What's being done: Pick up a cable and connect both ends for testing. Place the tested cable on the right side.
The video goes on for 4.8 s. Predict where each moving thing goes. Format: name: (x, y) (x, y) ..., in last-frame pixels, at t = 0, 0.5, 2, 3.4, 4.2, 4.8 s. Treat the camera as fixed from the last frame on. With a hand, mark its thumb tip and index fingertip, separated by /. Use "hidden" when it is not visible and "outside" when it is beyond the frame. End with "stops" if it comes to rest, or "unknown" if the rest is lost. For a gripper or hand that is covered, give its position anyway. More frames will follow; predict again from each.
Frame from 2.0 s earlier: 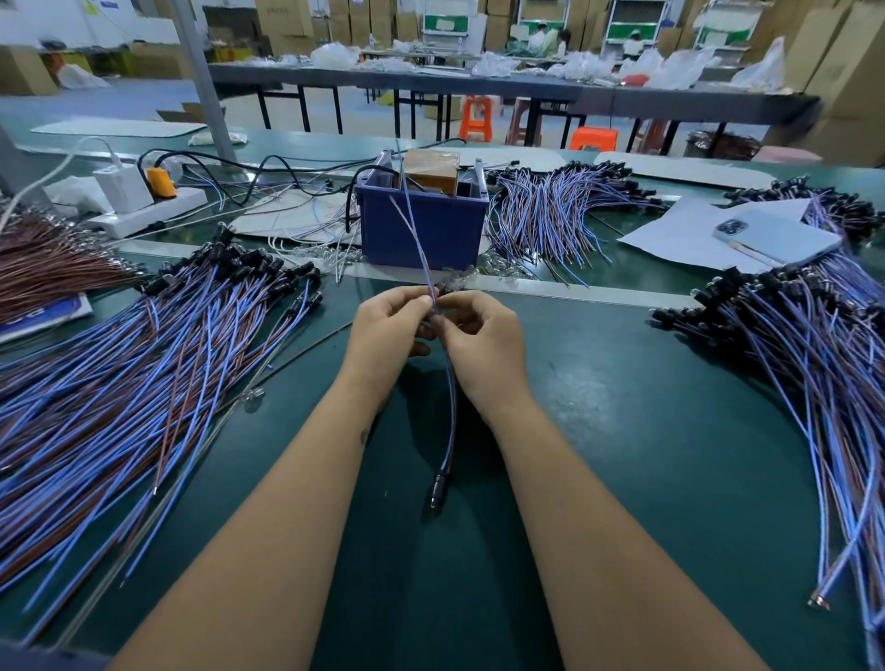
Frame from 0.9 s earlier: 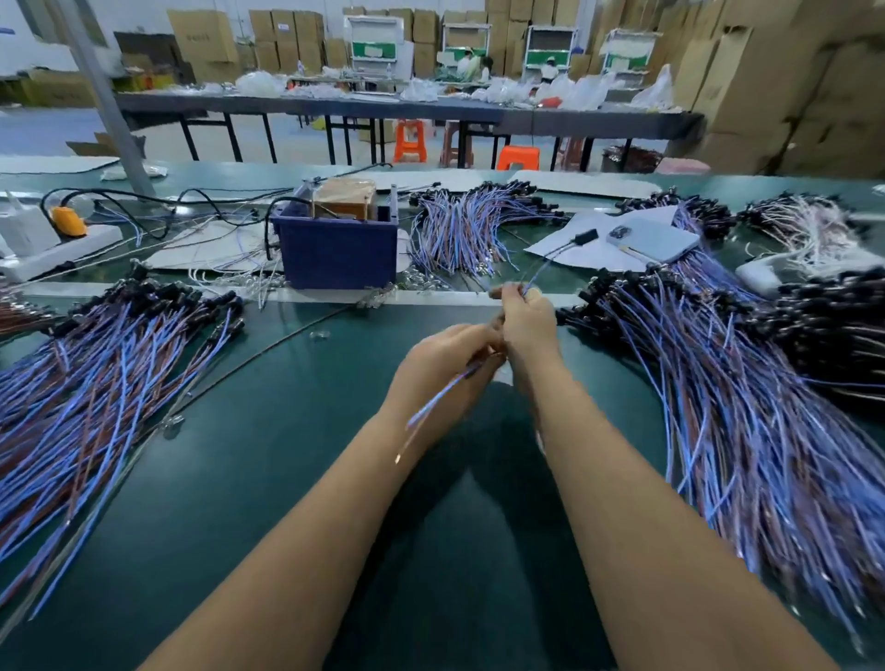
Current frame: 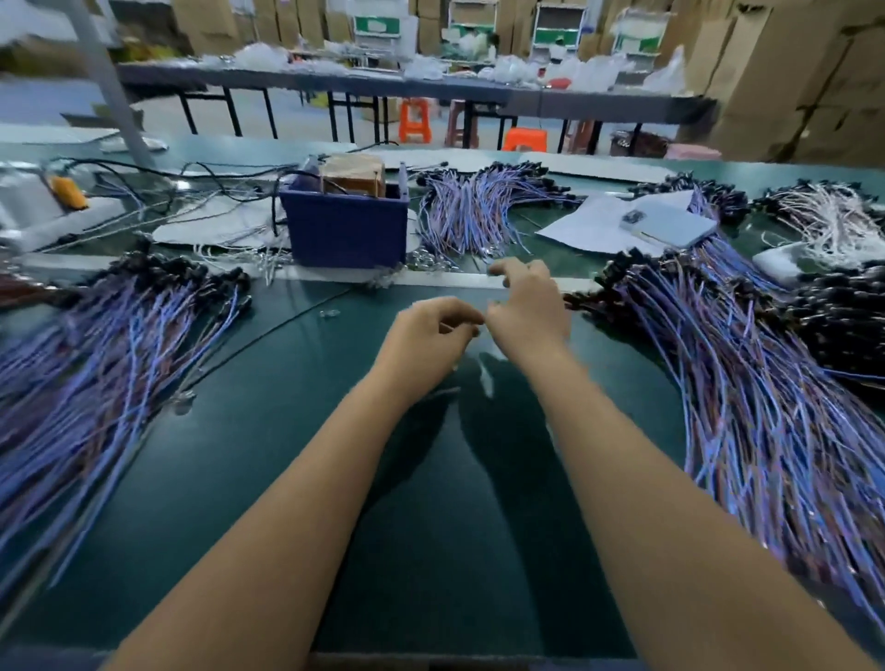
blue and brown cable with black bulb socket: hidden hidden (362, 288) (342, 338) (320, 335) (318, 330)
left hand: (463, 331)/(486, 326) (239, 338)/(251, 311) (436, 292)/(430, 349) (337, 292)/(341, 288) (313, 312)/(323, 283) (307, 313)/(315, 290)
right hand: (501, 299)/(492, 268) (365, 321)/(354, 318) (411, 278)/(386, 280) (408, 280)/(397, 287) (422, 290)/(410, 272) (420, 290)/(411, 275)

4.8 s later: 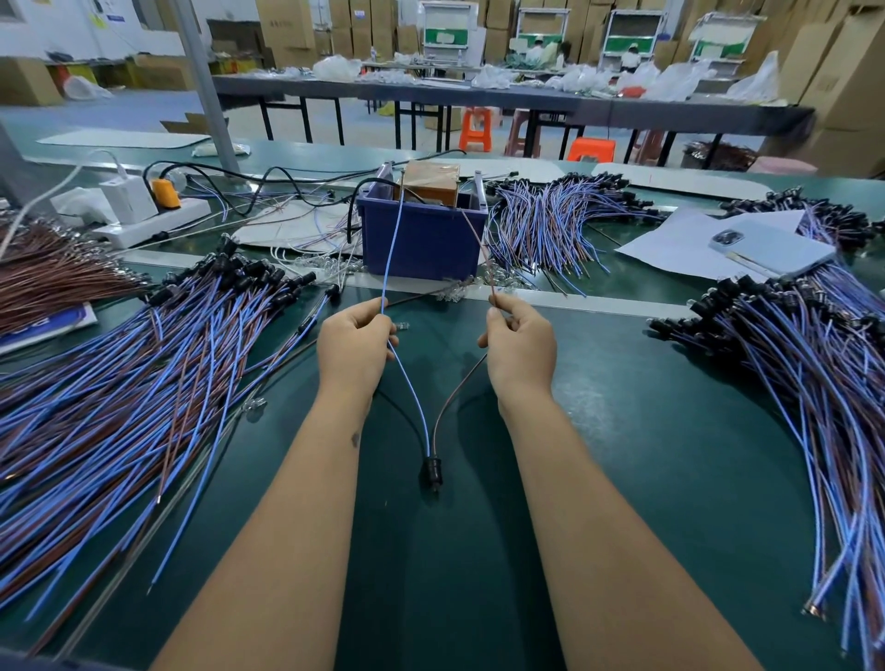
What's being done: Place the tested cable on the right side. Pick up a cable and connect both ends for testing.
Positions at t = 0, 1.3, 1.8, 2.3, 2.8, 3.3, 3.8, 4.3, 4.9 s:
blue and brown cable with black bulb socket: (389, 343) (384, 340) (440, 340) (422, 341) (433, 306) (691, 380) (841, 406) hidden hidden
left hand: (379, 325)/(388, 301) (371, 322)/(377, 298) (434, 317)/(447, 307) (423, 305)/(434, 310) (414, 307)/(408, 309) (686, 400)/(708, 391) (694, 435)/(742, 440) (357, 332)/(354, 310) (326, 313)/(331, 315)
right hand: (497, 309)/(488, 292) (491, 304)/(486, 281) (449, 310)/(452, 290) (432, 320)/(423, 303) (471, 293)/(450, 287) (702, 284)/(674, 306) (804, 337)/(829, 319) (435, 338)/(439, 317) (433, 346)/(427, 342)

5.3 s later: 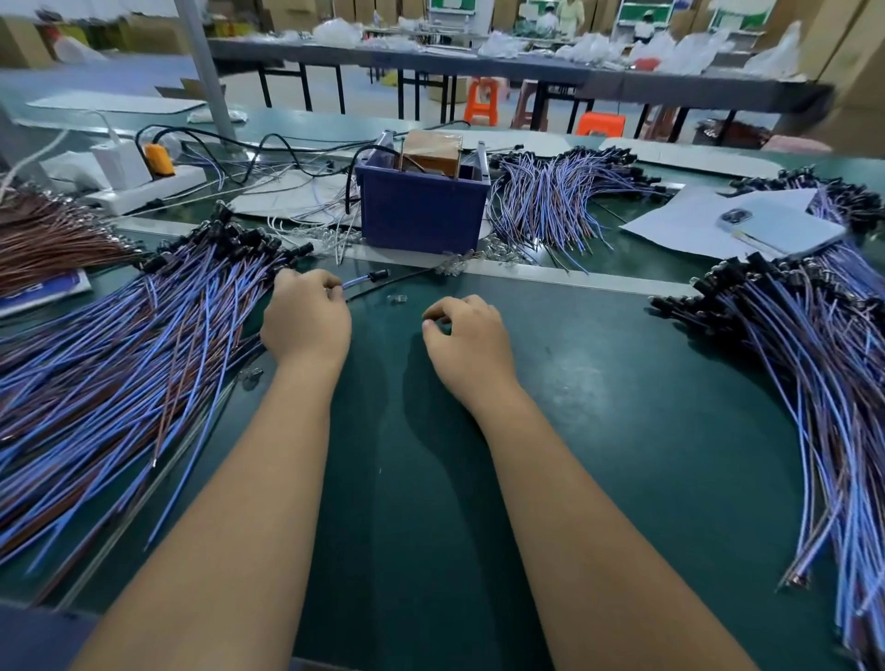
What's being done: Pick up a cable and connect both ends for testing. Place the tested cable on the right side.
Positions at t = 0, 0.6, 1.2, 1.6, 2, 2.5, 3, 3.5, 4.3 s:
blue and brown cable with black bulb socket: (265, 349) (454, 279) (465, 321) (438, 316) (449, 332) (435, 329) (406, 318) (399, 315) (395, 312)
left hand: (328, 282)/(332, 282) (474, 248)/(495, 296) (432, 276)/(460, 283) (437, 282)/(444, 275) (455, 308)/(463, 301) (439, 303)/(439, 290) (404, 292)/(402, 279) (392, 291)/(391, 283) (388, 286)/(386, 278)
right hand: (430, 319)/(423, 318) (486, 261)/(446, 278) (449, 290)/(429, 308) (420, 308)/(414, 323) (454, 290)/(440, 287) (483, 287)/(474, 287) (493, 291)/(479, 282) (493, 288)/(481, 275) (494, 284)/(485, 270)

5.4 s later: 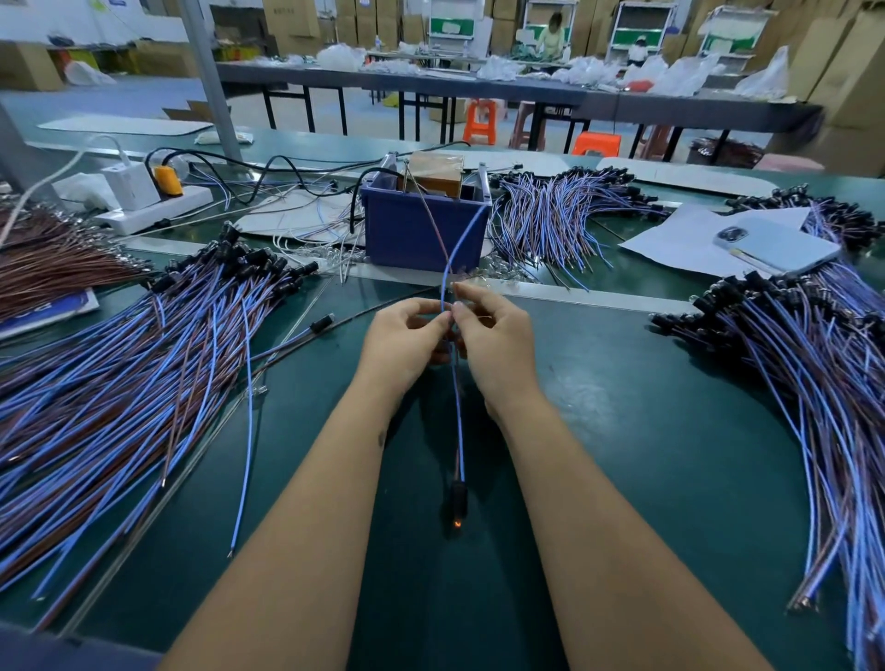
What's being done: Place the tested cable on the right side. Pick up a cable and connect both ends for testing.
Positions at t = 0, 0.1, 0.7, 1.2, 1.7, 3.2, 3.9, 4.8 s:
blue and brown cable with black bulb socket: (451, 343) (455, 346) (429, 338) (475, 316) (763, 394) hidden hidden hidden
blue and brown cable with black bulb socket: (213, 398) (213, 398) (213, 398) (213, 398) (213, 398) (225, 400) (371, 334) (430, 340)
left hand: (447, 316)/(455, 311) (446, 319)/(463, 315) (409, 305)/(419, 307) (464, 322)/(448, 319) (770, 420)/(799, 412) (339, 333)/(337, 322) (502, 328)/(517, 394) (426, 309)/(445, 306)
right hand: (458, 308)/(451, 285) (454, 309)/(453, 281) (430, 339)/(406, 301) (511, 290)/(487, 307) (766, 275)/(740, 308) (421, 340)/(418, 329) (456, 296)/(423, 321) (441, 310)/(439, 320)

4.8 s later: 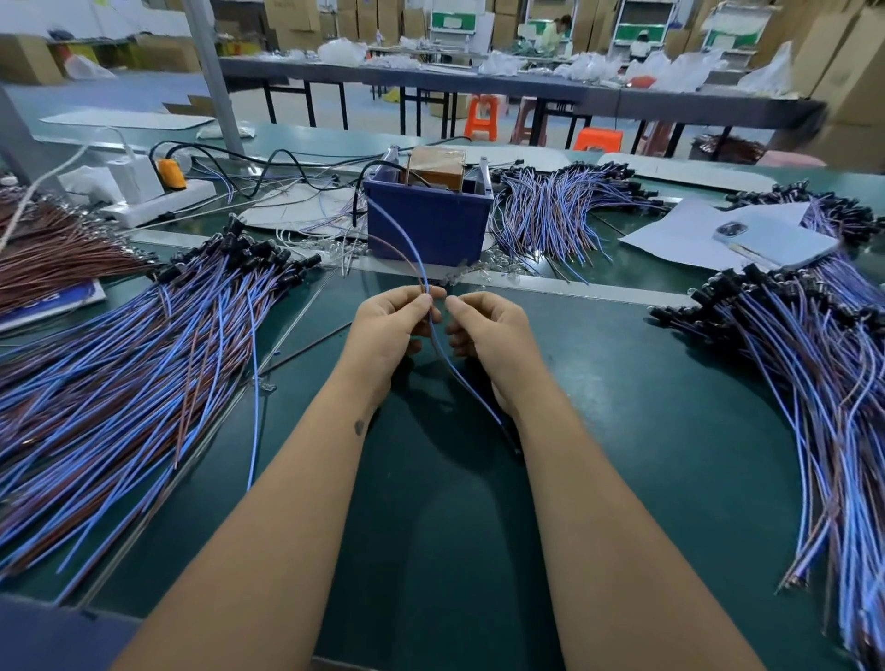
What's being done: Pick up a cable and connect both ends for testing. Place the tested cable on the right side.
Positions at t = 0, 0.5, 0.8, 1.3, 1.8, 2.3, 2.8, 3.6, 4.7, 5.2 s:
blue and brown cable with black bulb socket: (433, 329) (460, 327) (481, 329) (477, 324) (477, 323) (475, 325) (473, 326) (432, 321) (828, 408) (862, 423)
left hand: (428, 300)/(447, 297) (418, 306)/(436, 306) (397, 305)/(416, 282) (403, 307)/(422, 289) (399, 309)/(417, 290) (399, 307)/(414, 285) (400, 307)/(412, 284) (424, 293)/(434, 307) (739, 405)/(778, 400) (640, 399)/(688, 404)
right hand: (444, 302)/(442, 311) (473, 291)/(468, 293) (485, 291)/(474, 288) (478, 293)/(468, 294) (473, 292)/(464, 292) (470, 293)/(461, 290) (469, 293)/(461, 289) (430, 309)/(423, 304) (749, 289)/(715, 316) (768, 338)/(791, 316)

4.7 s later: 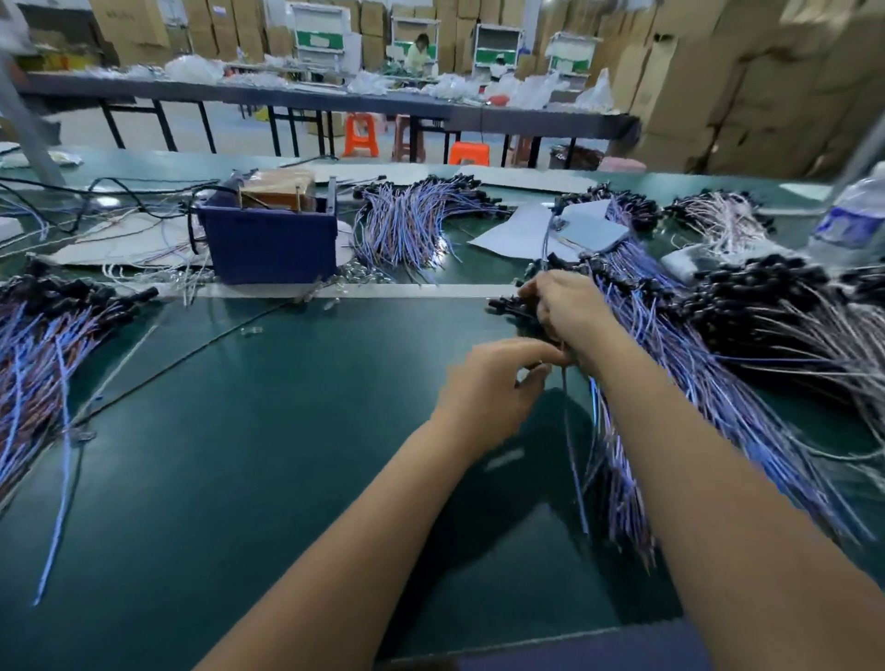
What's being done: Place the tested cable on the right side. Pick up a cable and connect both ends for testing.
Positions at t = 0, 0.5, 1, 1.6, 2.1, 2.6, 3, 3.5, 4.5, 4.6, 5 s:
blue and brown cable with black bulb socket: (561, 357) (602, 364) hidden hidden hidden hidden hidden hidden hidden hidden hidden
blue and brown cable with black bulb socket: hidden hidden hidden (35, 437) (86, 326) (246, 369) (214, 346) (312, 358) (246, 376) (244, 379) (253, 385)
blue and brown cable with black bulb socket: hidden hidden hidden (44, 436) (91, 325) (255, 367) (301, 334) (324, 328) stops
left hand: (537, 368)/(562, 358) (471, 378)/(506, 374) (158, 368)/(167, 334) (116, 351)/(84, 337) (150, 251)/(159, 259) (329, 318)/(331, 306) (255, 300)/(261, 302) (284, 343)/(320, 329) (245, 322)/(249, 313) (244, 323)/(250, 316) (251, 327)/(266, 319)
right hand: (542, 273)/(521, 298) (563, 311)/(578, 291) (289, 349)/(303, 332) (298, 346)/(297, 346) (300, 343)/(298, 347) (334, 291)/(319, 288) (377, 304)/(364, 304) (332, 301)/(330, 323) (323, 350)/(339, 338) (337, 348)/(359, 333) (344, 351)/(341, 330)

